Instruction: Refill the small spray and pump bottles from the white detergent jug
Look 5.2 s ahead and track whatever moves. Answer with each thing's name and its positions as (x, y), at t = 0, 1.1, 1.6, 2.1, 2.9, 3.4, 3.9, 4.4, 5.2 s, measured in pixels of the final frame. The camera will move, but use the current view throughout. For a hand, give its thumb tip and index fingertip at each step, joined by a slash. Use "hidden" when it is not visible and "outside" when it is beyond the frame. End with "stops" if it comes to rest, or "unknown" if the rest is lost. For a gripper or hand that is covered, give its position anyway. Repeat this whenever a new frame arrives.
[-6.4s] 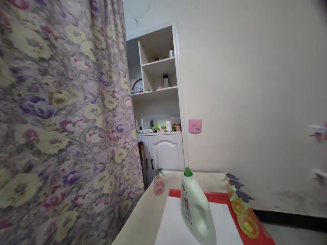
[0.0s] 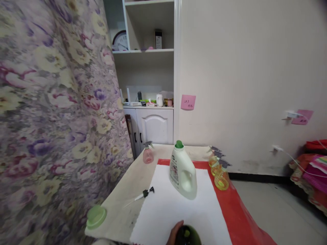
white detergent jug: (182, 172) (182, 173) (181, 174) (203, 189) (212, 207) (213, 206) (214, 203) (214, 203) (217, 204)

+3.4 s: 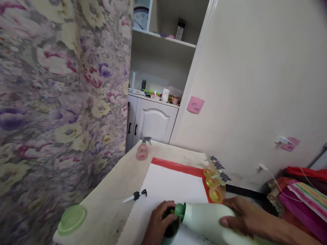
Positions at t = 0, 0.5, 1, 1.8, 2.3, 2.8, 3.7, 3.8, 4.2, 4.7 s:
white detergent jug: (217, 225) (219, 222) (220, 222) (223, 224) (225, 225) (227, 224) stops
right hand: (221, 223)/(222, 224) (221, 221)/(223, 217) (221, 220)/(225, 217) (223, 222)/(227, 218) stops

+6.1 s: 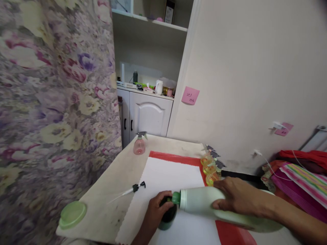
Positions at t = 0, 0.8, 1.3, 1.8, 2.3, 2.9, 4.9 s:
white detergent jug: (221, 207) (221, 207) (221, 206) (221, 206) (221, 206) (221, 206) (173, 166)
left hand: (171, 203)/(173, 196) (171, 204)/(173, 197) (171, 203)/(173, 196) (171, 203)/(173, 196) (171, 203)/(173, 197) (171, 203)/(173, 196) (165, 209)/(168, 194)
right hand: (214, 204)/(219, 200) (215, 205)/(221, 201) (215, 204)/(221, 200) (215, 204)/(223, 201) (216, 204)/(225, 201) (215, 204)/(225, 200) (192, 172)/(192, 175)

